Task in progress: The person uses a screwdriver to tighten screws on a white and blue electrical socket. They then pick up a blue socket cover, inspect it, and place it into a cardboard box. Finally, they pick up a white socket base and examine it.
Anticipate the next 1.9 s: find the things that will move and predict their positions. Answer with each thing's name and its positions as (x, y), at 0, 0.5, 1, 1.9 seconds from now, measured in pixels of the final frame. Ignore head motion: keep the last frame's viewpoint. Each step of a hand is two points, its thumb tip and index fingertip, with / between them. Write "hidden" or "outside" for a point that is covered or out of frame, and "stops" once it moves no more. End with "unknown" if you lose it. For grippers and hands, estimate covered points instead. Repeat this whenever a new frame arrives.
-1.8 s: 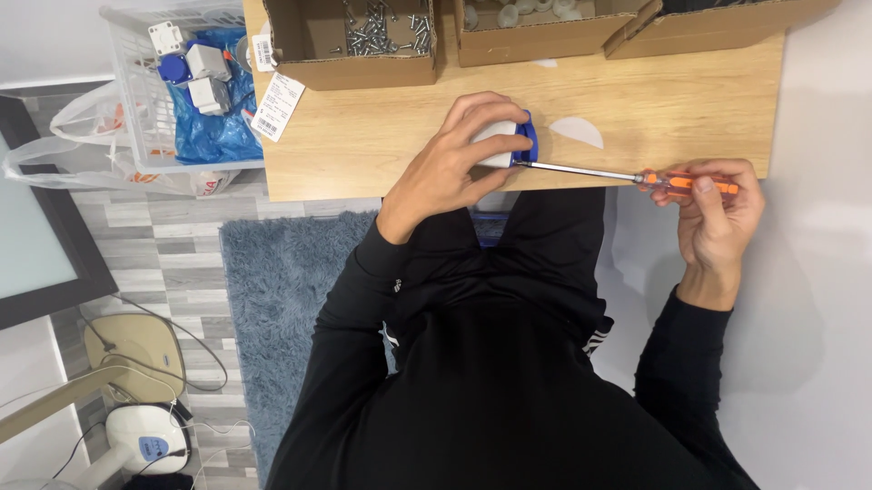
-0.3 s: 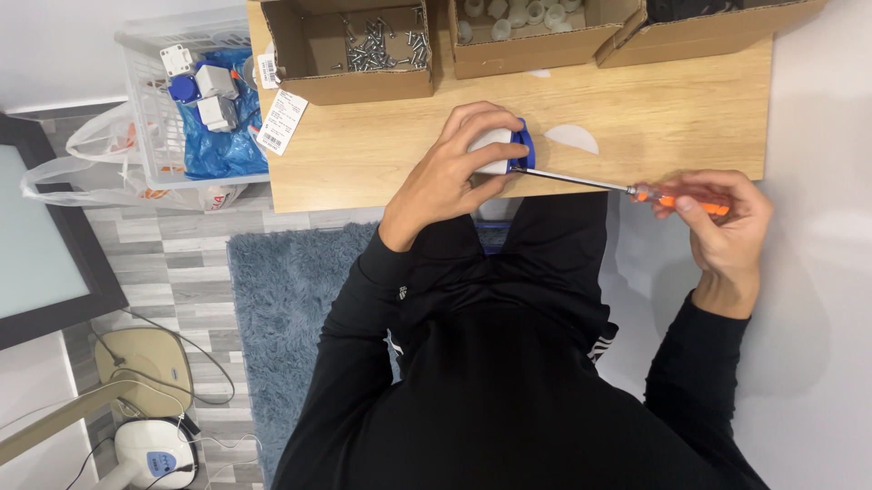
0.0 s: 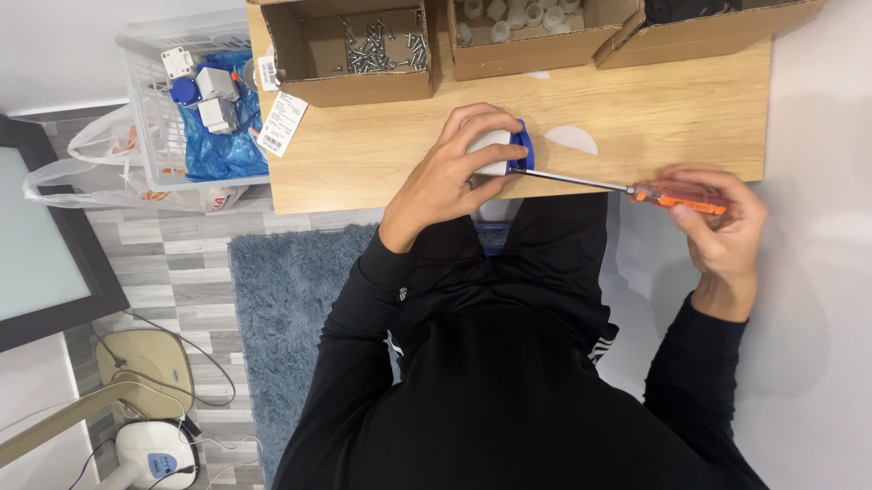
right hand: (673, 206)/(682, 180) (670, 209)/(689, 181) (672, 207)/(692, 191) (684, 190)/(671, 190)

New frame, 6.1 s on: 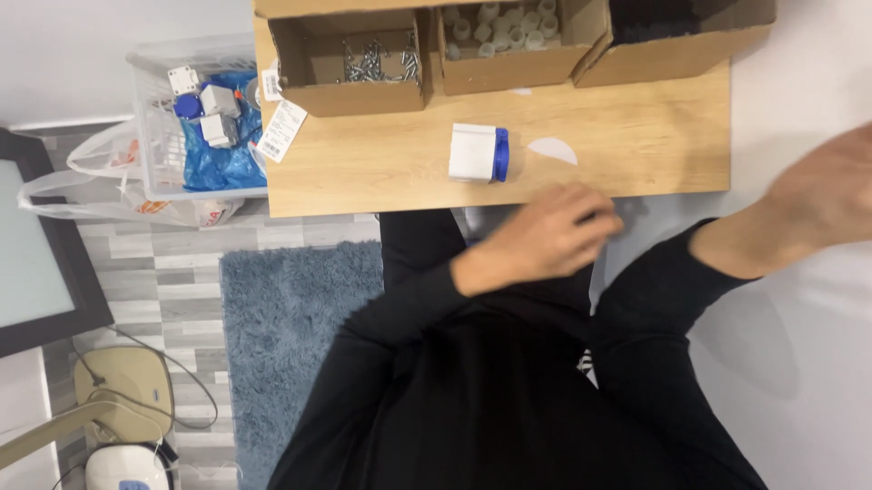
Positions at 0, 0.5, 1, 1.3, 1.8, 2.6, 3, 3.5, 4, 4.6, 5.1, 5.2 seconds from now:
orange-handled screwdriver: hidden (620, 145) (607, 147) (599, 141) stops
blue socket cover: (501, 154) (501, 166) (500, 156) (494, 158) (504, 163) (297, 252) (191, 317) (377, 106) outside outside outside outside
white socket base: (471, 152) (483, 155) (502, 166) (497, 168) (506, 170) (495, 164) stops
black rubber gasket: hidden hidden hidden hidden hidden (300, 248) (205, 301) (365, 94) outside outside outside outside
left hand: (602, 234)/(610, 224) (500, 202)/(511, 143) (525, 193)/(522, 122) (515, 194)/(516, 122) (525, 196)/(527, 136) (368, 350)/(219, 271) (202, 314)/(103, 348) (214, 205)/(119, 169) outside outside outside outside

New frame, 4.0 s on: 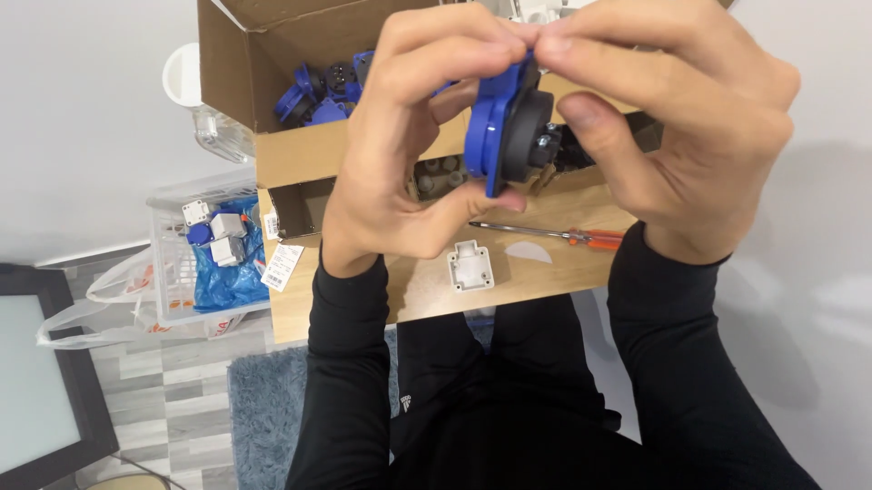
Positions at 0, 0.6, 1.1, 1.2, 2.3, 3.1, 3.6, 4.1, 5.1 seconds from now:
orange-handled screwdriver: (556, 234) (556, 234) (556, 234) (556, 234) (582, 218) (554, 80) (581, 87) (582, 78) (577, 108)
blue socket cover: (504, 125) (463, 106) (188, 119) (184, 119) (189, 181) (309, 92) (345, 96) (365, 75) (356, 105)
black rubber gasket: (512, 122) (559, 103) (641, 88) (631, 98) hidden hidden hidden hidden hidden
left hand: (520, 191)/(501, 62) (493, 130)/(460, 62) (150, 212)/(89, 153) (140, 206)/(113, 134) (63, 217)/(155, 141) (246, 46)/(324, 49) (303, 44)/(372, 54) (333, 22)/(400, 48) (307, 50)/(380, 64)
right hand: (575, 76)/(554, 54) (636, 37)/(628, 56) (704, 46)/(691, 75) (691, 65)/(670, 84) (561, 220)/(556, 214) (521, 45)/(500, 70) (532, 58)/(509, 80) (558, 31)/(501, 71) (551, 56)/(494, 105)

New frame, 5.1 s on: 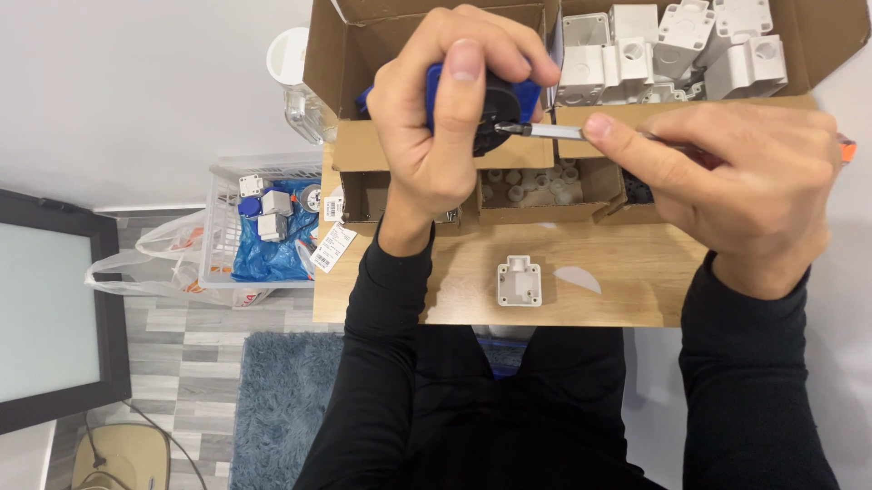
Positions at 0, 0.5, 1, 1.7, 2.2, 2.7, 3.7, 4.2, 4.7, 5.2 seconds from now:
orange-handled screwdriver: (679, 142) (698, 123) (651, 114) (636, 144) (651, 134) (626, 120) (730, 65) (726, 101) (696, 115) (777, 109)
blue socket cover: (484, 106) (494, 77) (480, 60) (444, 101) (478, 81) (476, 61) (544, 26) (590, 36) (605, 79) (611, 110)
left hand: (466, 50)/(517, 72) (489, 1)/(524, 54) (462, 3)/(506, 33) (417, 44)/(475, 66) (465, 12)/(503, 58) (453, 18)/(501, 34) (581, 83)/outside (565, 33)/outside (579, 33)/outside (581, 49)/(681, 26)
right hand: (658, 88)/(592, 127) (682, 88)/(577, 95) (645, 80)/(555, 73) (576, 110)/(551, 117) (646, 94)/(546, 103) (570, 105)/(557, 86) (661, 34)/(681, 4) (575, 119)/outside (582, 101)/(630, 47) (657, 177)/(674, 54)

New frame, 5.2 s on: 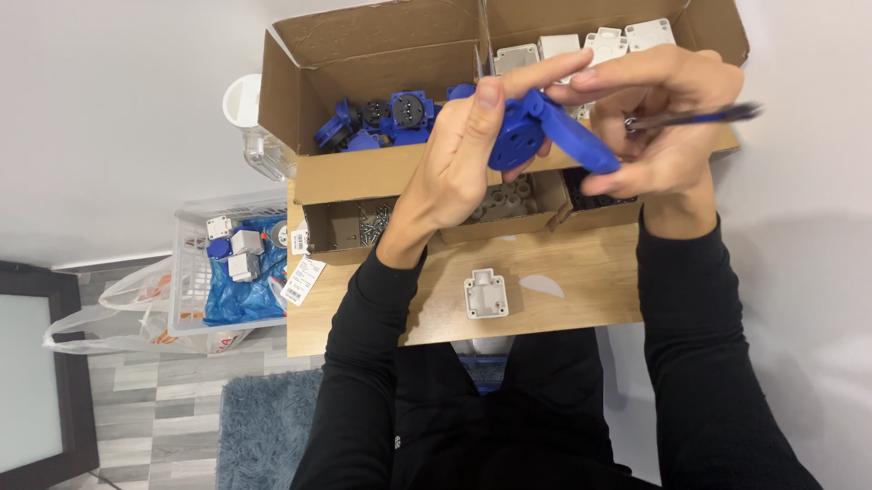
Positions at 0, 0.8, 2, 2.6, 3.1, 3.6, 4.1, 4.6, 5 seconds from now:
orange-handled screwdriver: (651, 122) (670, 113) (635, 207) (624, 206) (623, 219) (625, 218) (630, 216) (642, 222) (631, 223)
blue socket cover: (534, 132) (535, 141) (500, 137) (528, 149) (530, 149) (532, 140) (530, 146) (533, 151) (519, 144)
left hand: (492, 84)/(580, 58) (488, 91)/(585, 65) (534, 181)/(507, 66) (563, 226)/(530, 60) (540, 196)/(531, 101) (541, 201)/(524, 82) (523, 184)/(520, 104) (538, 209)/(513, 82) (509, 185)/(512, 96)
right hand: (584, 187)/(582, 80) (625, 170)/(608, 73) (577, 180)/(604, 96) (580, 146)/(582, 128) (576, 164)/(586, 97) (565, 167)/(586, 123) (573, 184)/(599, 100) (581, 183)/(590, 119) (573, 158)/(587, 139)

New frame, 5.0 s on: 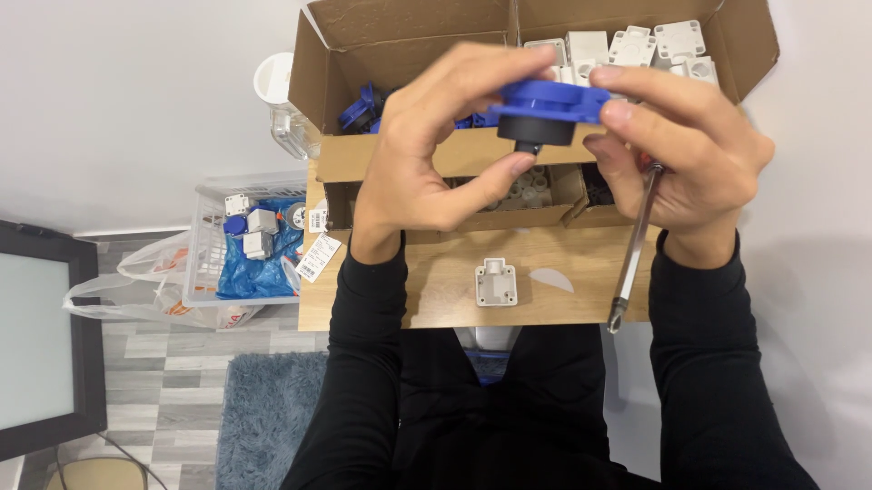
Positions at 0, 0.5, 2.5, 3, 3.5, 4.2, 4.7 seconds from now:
orange-handled screwdriver: (649, 197) (653, 195) (534, 261) (516, 272) (523, 264) (562, 244) (654, 209)
blue socket cover: (545, 112) (425, 72) hidden hidden (407, 82) (450, 95) hidden
white socket base: (496, 283) (496, 283) (500, 285) (497, 287) (498, 286) (521, 261) (587, 154)
left hand: (532, 151)/(543, 58) (461, 102)/(408, 26) unknown
right hand: (596, 131)/(612, 111) (602, 121)/(626, 102) (515, 291)/(499, 268) (495, 319)/(492, 273) (506, 312)/(504, 271) (531, 291)/(503, 234) (568, 200)/(624, 95)

